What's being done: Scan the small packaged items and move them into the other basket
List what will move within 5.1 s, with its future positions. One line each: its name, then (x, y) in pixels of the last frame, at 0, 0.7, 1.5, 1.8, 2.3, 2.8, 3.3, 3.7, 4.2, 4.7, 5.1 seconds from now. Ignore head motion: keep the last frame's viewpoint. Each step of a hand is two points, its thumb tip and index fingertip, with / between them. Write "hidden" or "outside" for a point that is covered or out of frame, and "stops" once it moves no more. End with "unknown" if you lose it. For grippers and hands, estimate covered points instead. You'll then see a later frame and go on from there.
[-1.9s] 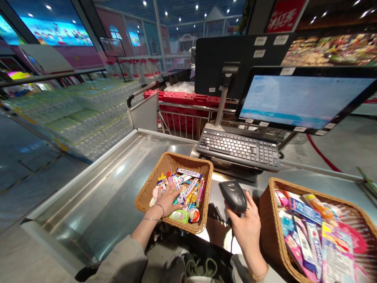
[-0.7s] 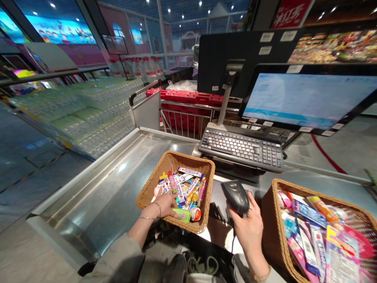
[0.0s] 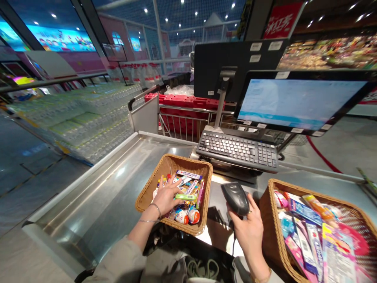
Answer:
black handheld barcode scanner: (235, 199) (241, 202) (249, 207) (246, 208) (241, 207) (239, 207) (239, 209) (242, 209) (251, 212) (263, 218) (278, 227)
flat lime-green candy pack: (185, 197) (197, 185) (214, 181) (217, 181) (216, 178) (216, 176) (217, 176) (218, 177) (223, 178) (231, 181) (240, 185)
left hand: (182, 201)/(182, 198) (194, 187)/(194, 185) (209, 184)/(209, 179) (211, 183)/(212, 180) (211, 180)/(213, 177) (210, 178)/(212, 176) (211, 178)/(213, 176) (212, 179)/(214, 176) (217, 180)/(218, 177) (224, 183)/(227, 180) (235, 188)/(236, 183)

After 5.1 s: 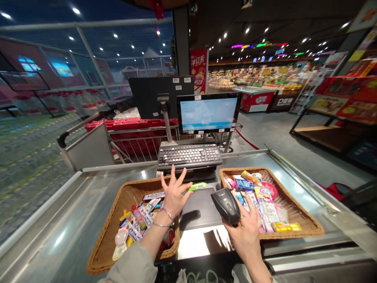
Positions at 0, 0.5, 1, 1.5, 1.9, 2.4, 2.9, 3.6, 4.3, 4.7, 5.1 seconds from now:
black handheld barcode scanner: (226, 207) (239, 209) (255, 211) (267, 212) (284, 218) (289, 220) (259, 206) (215, 199) (195, 202) stops
flat lime-green candy pack: (198, 186) (209, 186) (220, 186) (228, 186) (235, 189) (258, 220) stops
left hand: (193, 190)/(193, 186) (204, 189)/(204, 185) (216, 186)/(217, 183) (225, 186)/(226, 182) (231, 188)/(234, 183) (239, 193)/(246, 181) (219, 191)/(220, 174) (180, 204)/(174, 181) (149, 220)/(145, 201) (143, 225)/(142, 205) (144, 228)/(142, 209)
right hand: (224, 215)/(229, 200) (236, 217)/(244, 203) (250, 218)/(258, 207) (261, 219)/(269, 211) (273, 223)/(284, 216) (278, 224)/(289, 218) (251, 212)/(261, 205) (211, 208)/(216, 196) (192, 212)/(197, 201) stops

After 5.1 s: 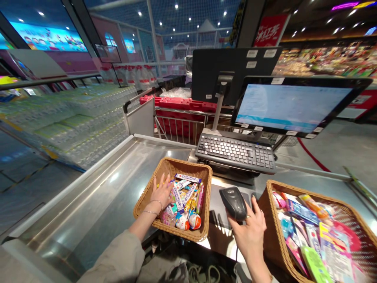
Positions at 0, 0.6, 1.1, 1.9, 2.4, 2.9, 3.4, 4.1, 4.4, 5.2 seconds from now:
black handheld barcode scanner: (234, 204) (235, 203) (237, 203) (235, 202) (239, 204) (240, 204) (241, 204) (245, 204) (247, 205) (243, 204)
pink and green candy tube: hidden hidden hidden (170, 180) (184, 187) (184, 192) (187, 187) (187, 187) (188, 188) (185, 192)
left hand: (174, 200)/(174, 184) (176, 205)/(173, 185) (175, 200)/(178, 188) (174, 181)/(174, 178) (181, 179)/(179, 183) (177, 188)/(174, 184) (179, 186)/(178, 176) (184, 181)/(181, 176) (189, 180)/(180, 178) (181, 191)/(177, 187)
right hand: (229, 212)/(235, 203) (230, 211)/(236, 203) (232, 211)/(238, 201) (231, 209)/(237, 200) (234, 212)/(240, 203) (236, 212)/(242, 202) (237, 212)/(243, 201) (240, 213)/(248, 202) (242, 213)/(251, 202) (239, 212)/(247, 200)

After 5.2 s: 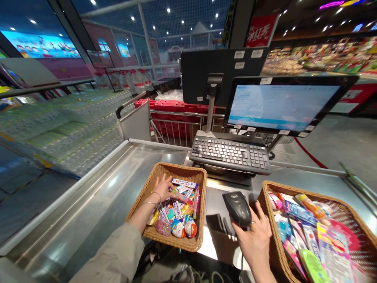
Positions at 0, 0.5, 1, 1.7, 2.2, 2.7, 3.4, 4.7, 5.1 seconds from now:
black handheld barcode scanner: (237, 209) (235, 211) (237, 215) (239, 216) (241, 214) (246, 213) (257, 218) (255, 230) (260, 233)
pink and green candy tube: (181, 197) (178, 198) (180, 199) (180, 197) (182, 183) (197, 175) (227, 177) (241, 186) (244, 186)
left hand: (176, 197)/(172, 192) (170, 199)/(170, 195) (171, 205)/(170, 199) (173, 198)/(172, 195) (171, 185)/(171, 181) (184, 177)/(185, 173) (211, 177)/(212, 174) (224, 184)/(226, 182) (227, 184)/(228, 181)
right hand: (233, 219)/(242, 205) (230, 222)/(237, 209) (232, 226)/(241, 210) (234, 227)/(244, 211) (237, 226)/(247, 210) (244, 224)/(250, 212) (255, 230)/(256, 220) (261, 244)/(257, 235) (267, 244)/(263, 230)

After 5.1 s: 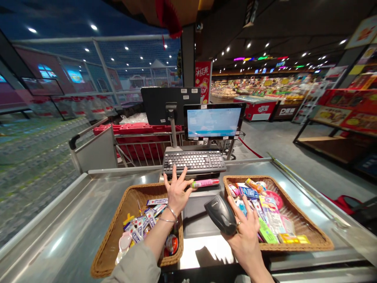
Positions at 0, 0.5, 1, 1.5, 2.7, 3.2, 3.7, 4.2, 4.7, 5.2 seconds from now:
black handheld barcode scanner: (221, 215) (232, 213) (247, 213) (269, 217) (325, 239) (300, 225) (257, 206) (224, 200) (208, 202) (203, 205)
pink and green candy tube: (204, 183) (213, 182) (224, 182) (239, 186) (277, 199) (282, 225) stops
left hand: (193, 186)/(194, 183) (202, 183)/(202, 180) (214, 183)/(214, 180) (226, 183)/(228, 179) (264, 194)/(269, 184) (246, 188)/(245, 174) (218, 189)/(216, 174) (192, 198)/(185, 181) (169, 213)/(163, 196) (171, 233)/(165, 216)
right hand: (226, 222)/(222, 212) (236, 220)/(237, 204) (247, 221)/(254, 206) (262, 225)/(277, 211) (310, 238)/(325, 240) (289, 228)/(299, 224) (250, 213)/(261, 204) (220, 209)/(225, 199) (204, 211)/(210, 200) (199, 216)/(204, 204)

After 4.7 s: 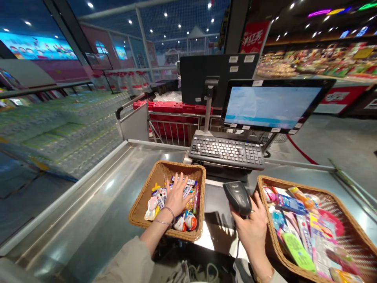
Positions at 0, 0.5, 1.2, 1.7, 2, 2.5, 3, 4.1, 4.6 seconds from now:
black handheld barcode scanner: (237, 198) (232, 200) (231, 201) (231, 201) (232, 202) (232, 202) (233, 201) (229, 200) (234, 203)
white and orange candy egg: hidden hidden hidden (185, 212) (184, 212) (184, 212) (182, 209) (194, 182) (205, 180)
left hand: (192, 194)/(188, 177) (191, 211)/(187, 194) (195, 231)/(195, 217) (184, 216)/(188, 208) (186, 219)/(187, 208) (187, 223)/(187, 210) (184, 219)/(182, 207) (193, 190)/(193, 177) (203, 189)/(204, 174)
right hand: (232, 206)/(240, 197) (225, 209)/(232, 198) (225, 210)/(231, 201) (226, 210)/(233, 200) (226, 210)/(232, 200) (227, 211)/(234, 200) (228, 210)/(234, 199) (229, 212)/(231, 204) (239, 217)/(236, 210)

